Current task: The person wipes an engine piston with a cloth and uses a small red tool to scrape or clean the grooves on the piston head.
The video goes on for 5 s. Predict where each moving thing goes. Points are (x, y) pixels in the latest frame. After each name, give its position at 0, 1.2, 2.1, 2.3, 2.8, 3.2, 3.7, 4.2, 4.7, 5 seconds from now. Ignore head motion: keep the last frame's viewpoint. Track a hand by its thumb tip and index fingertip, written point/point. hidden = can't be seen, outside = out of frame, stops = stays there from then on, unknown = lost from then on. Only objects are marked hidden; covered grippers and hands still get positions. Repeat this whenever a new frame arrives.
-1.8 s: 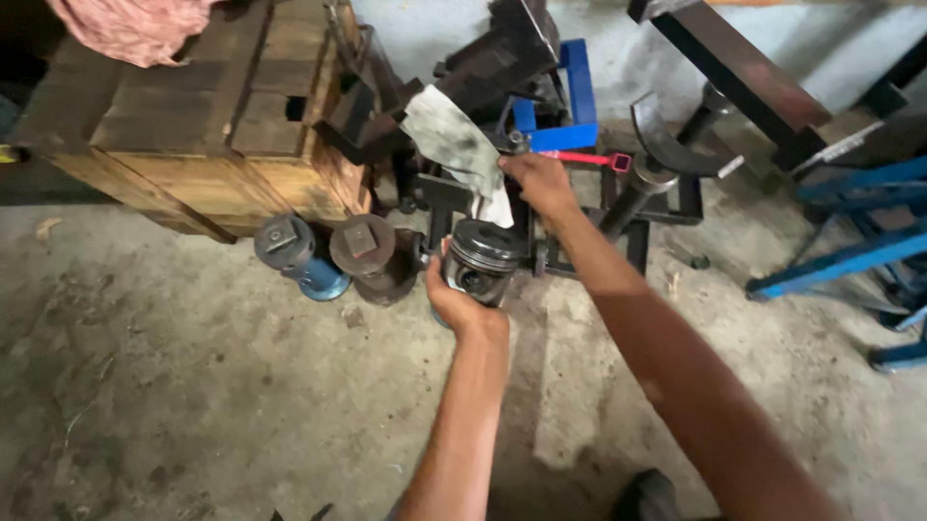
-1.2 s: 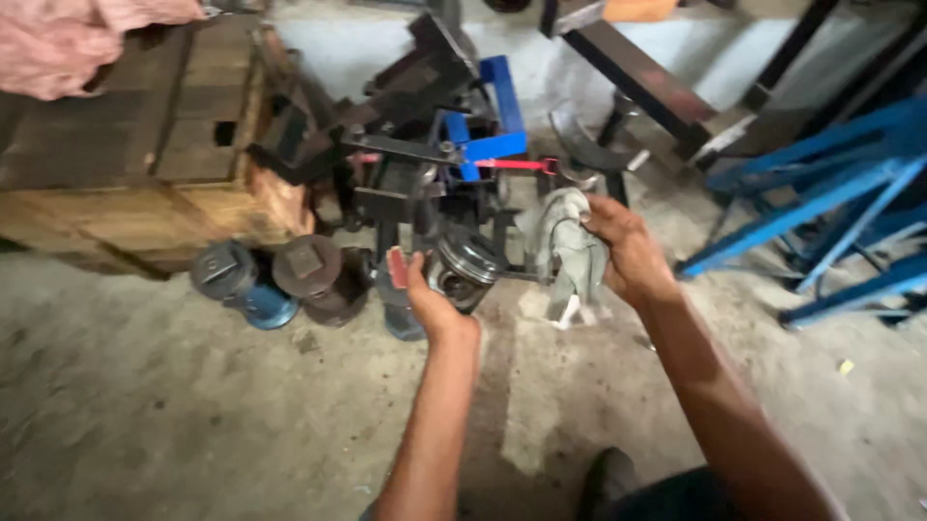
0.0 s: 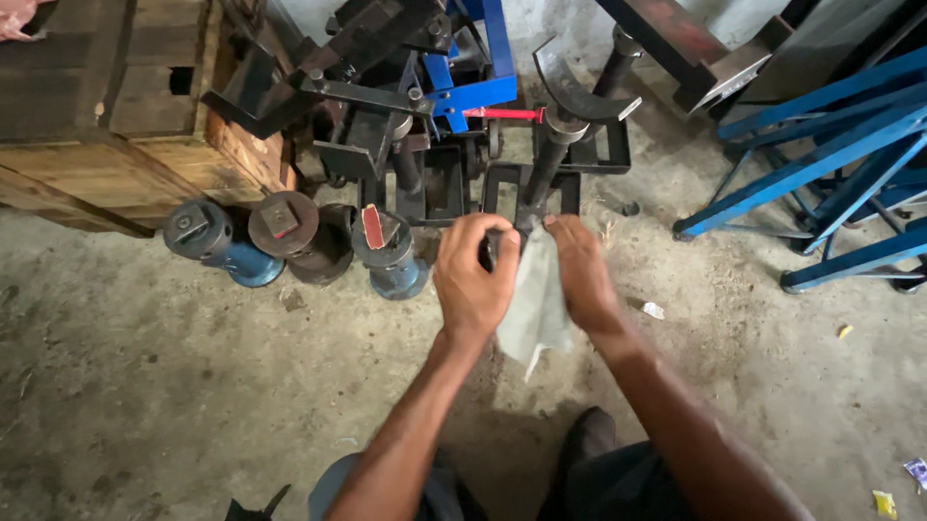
metal engine piston: (495, 252) (501, 240) (519, 248) (509, 249) (510, 245) (506, 238) (498, 238) (505, 238) (490, 230) (508, 237)
grey-white cloth: (535, 304) (536, 263) (530, 316) (543, 267) (530, 290) (545, 259) (530, 262) (541, 236) (525, 263) (530, 292)
left hand: (513, 234)/(504, 225) (502, 223)/(478, 204) (547, 273)/(504, 197) (505, 232)/(458, 185) (525, 235)/(500, 208) (500, 223)/(466, 193) (495, 221)/(471, 199) (468, 218)/(460, 205) (496, 217)/(466, 192) (526, 241)/(486, 182)
right hand: (554, 222)/(540, 231) (566, 207)/(546, 210) (552, 222)/(528, 230) (546, 224)/(540, 210) (547, 224)/(533, 227) (545, 227)/(554, 213) (536, 232)/(538, 225) (533, 240)/(538, 224) (527, 242)/(535, 231) (552, 225)/(533, 214)

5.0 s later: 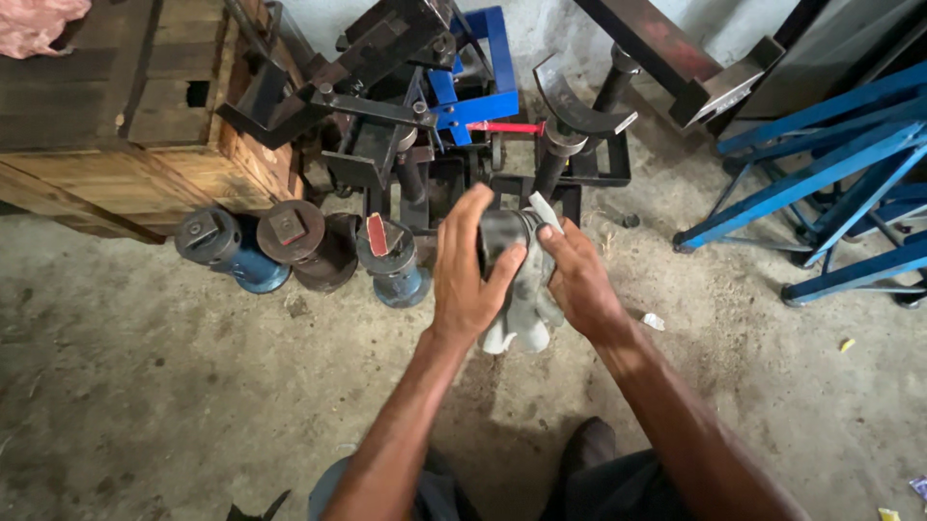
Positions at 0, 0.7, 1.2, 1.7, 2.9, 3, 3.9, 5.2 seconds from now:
metal engine piston: (504, 243) (497, 234) (490, 235) (469, 229) (492, 251) (492, 247) (473, 241) (466, 238)
grey-white cloth: (526, 297) (524, 266) (560, 237) (545, 234) (539, 276) (543, 288) (526, 227) (498, 233)
left hand: (521, 246)/(483, 190) (485, 225)/(467, 199) (466, 221)/(459, 197) (416, 210)/(441, 193) (456, 215)/(479, 208) (445, 215)/(474, 207) (433, 211)/(454, 207) (426, 216)/(439, 214)
right hand: (546, 232)/(528, 221) (533, 232)/(537, 239) (594, 206)/(565, 190) (585, 227)/(570, 209) (536, 238)/(536, 227) (544, 228)/(544, 215) (505, 264)/(498, 253) (513, 252)/(510, 216)

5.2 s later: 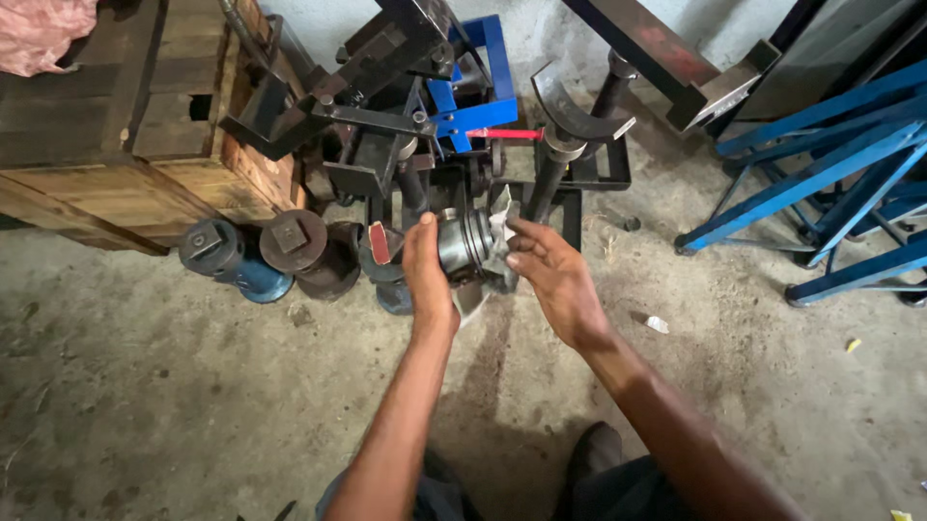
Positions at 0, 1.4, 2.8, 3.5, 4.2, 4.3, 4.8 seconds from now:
metal engine piston: (465, 243) (473, 250) (468, 239) (464, 243) (430, 236) (427, 237) (366, 242)
grey-white cloth: (497, 239) (516, 279) (495, 264) (529, 243) (488, 178) (431, 142) (392, 128)
left hand: (424, 222)/(438, 220) (439, 220)/(454, 221) (425, 215)/(441, 210) (403, 223)/(449, 218) (375, 240)/(405, 228) (369, 240)/(402, 224) (321, 267)/(346, 237)
right hand: (512, 257)/(508, 222) (525, 257)/(527, 256) (533, 244)/(535, 231) (561, 220)/(562, 217) (438, 72)/(453, 68) (364, 46)/(369, 24) (441, 225)/(443, 218)

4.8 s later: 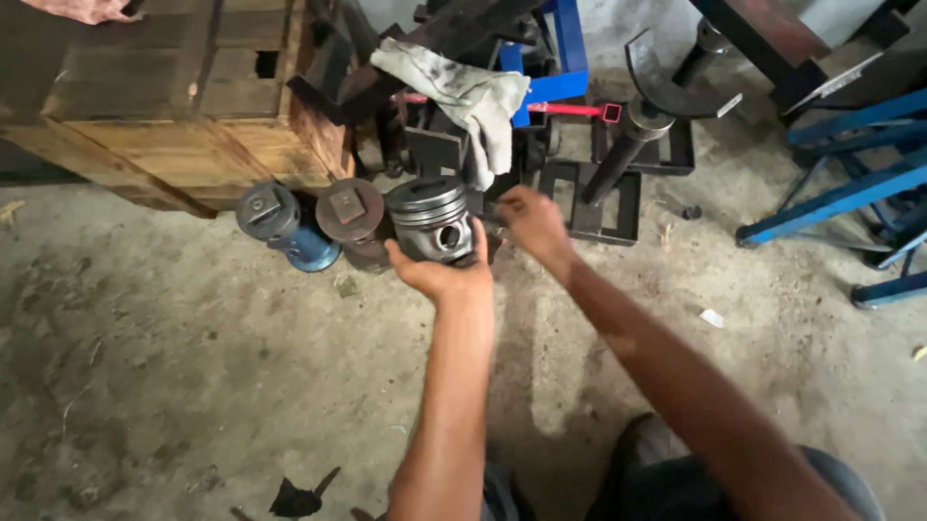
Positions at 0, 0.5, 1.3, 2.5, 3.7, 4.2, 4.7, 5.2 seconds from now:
metal engine piston: (430, 221) (467, 222) (540, 231) (579, 233) (580, 239) stops
small flat red scraping tool: hidden hidden (634, 206) (619, 232) (624, 220) stops
left hand: (385, 245)/(409, 215) (418, 236)/(443, 213) (491, 217)/(524, 214) (538, 223)/(565, 228) (545, 225)/(570, 237) (547, 227)/(569, 238) (549, 227)/(572, 237) (555, 231)/(560, 236)
right hand: (501, 207)/(502, 199) (466, 234)/(467, 224) (627, 213)/(635, 217) (620, 258)/(626, 232) (625, 242)/(627, 227) (622, 240)/(626, 230) (613, 242)/(620, 229) (623, 239)/(629, 227)

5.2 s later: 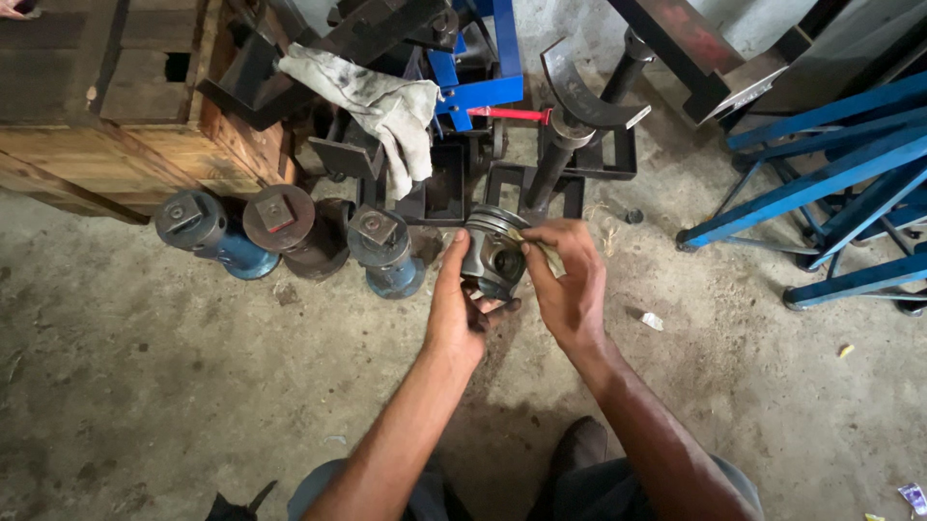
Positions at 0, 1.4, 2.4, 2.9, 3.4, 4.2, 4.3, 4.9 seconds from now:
metal engine piston: (494, 250) (497, 249) (493, 241) (490, 247) (496, 239) (513, 260) (510, 253) (502, 242)
small flat red scraping tool: (519, 236) (532, 242) (526, 235) (526, 237) (537, 238) stops
left hand: (458, 240)/(474, 244) (476, 240)/(469, 238) (459, 236)/(470, 233) (494, 247)/(453, 228) (524, 255)/(453, 204) (539, 287)/(491, 219) (536, 281)/(488, 214) (526, 262)/(475, 208)

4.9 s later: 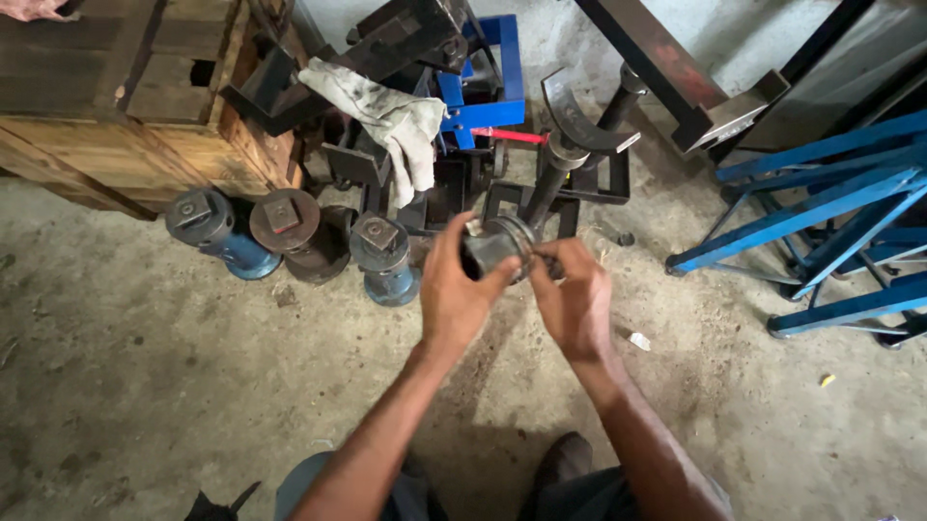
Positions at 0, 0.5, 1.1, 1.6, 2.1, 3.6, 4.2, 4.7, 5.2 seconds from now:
metal engine piston: (497, 249) (512, 263) (510, 262) (498, 254) (487, 257) (497, 255) (466, 241) (491, 260) (490, 254)
small flat red scraping tool: (530, 253) (527, 240) (526, 239) (523, 242) (519, 253) (520, 247) (501, 255) (507, 243) (513, 247)
left hand: (518, 268)/(472, 216) (530, 293)/(497, 225) (532, 287)/(492, 223) (520, 277)/(474, 222) (500, 252)/(459, 225) (513, 269)/(472, 220) (428, 222)/(429, 221) (471, 243)/(465, 234) (455, 236)/(463, 234)
right hand: (536, 254)/(538, 250) (539, 251)/(541, 246) (539, 247)/(542, 241) (532, 252)/(536, 247) (524, 257)/(528, 252) (528, 253)/(532, 249) (510, 270)/(514, 264) (517, 254)/(518, 247) (522, 257)/(523, 247)

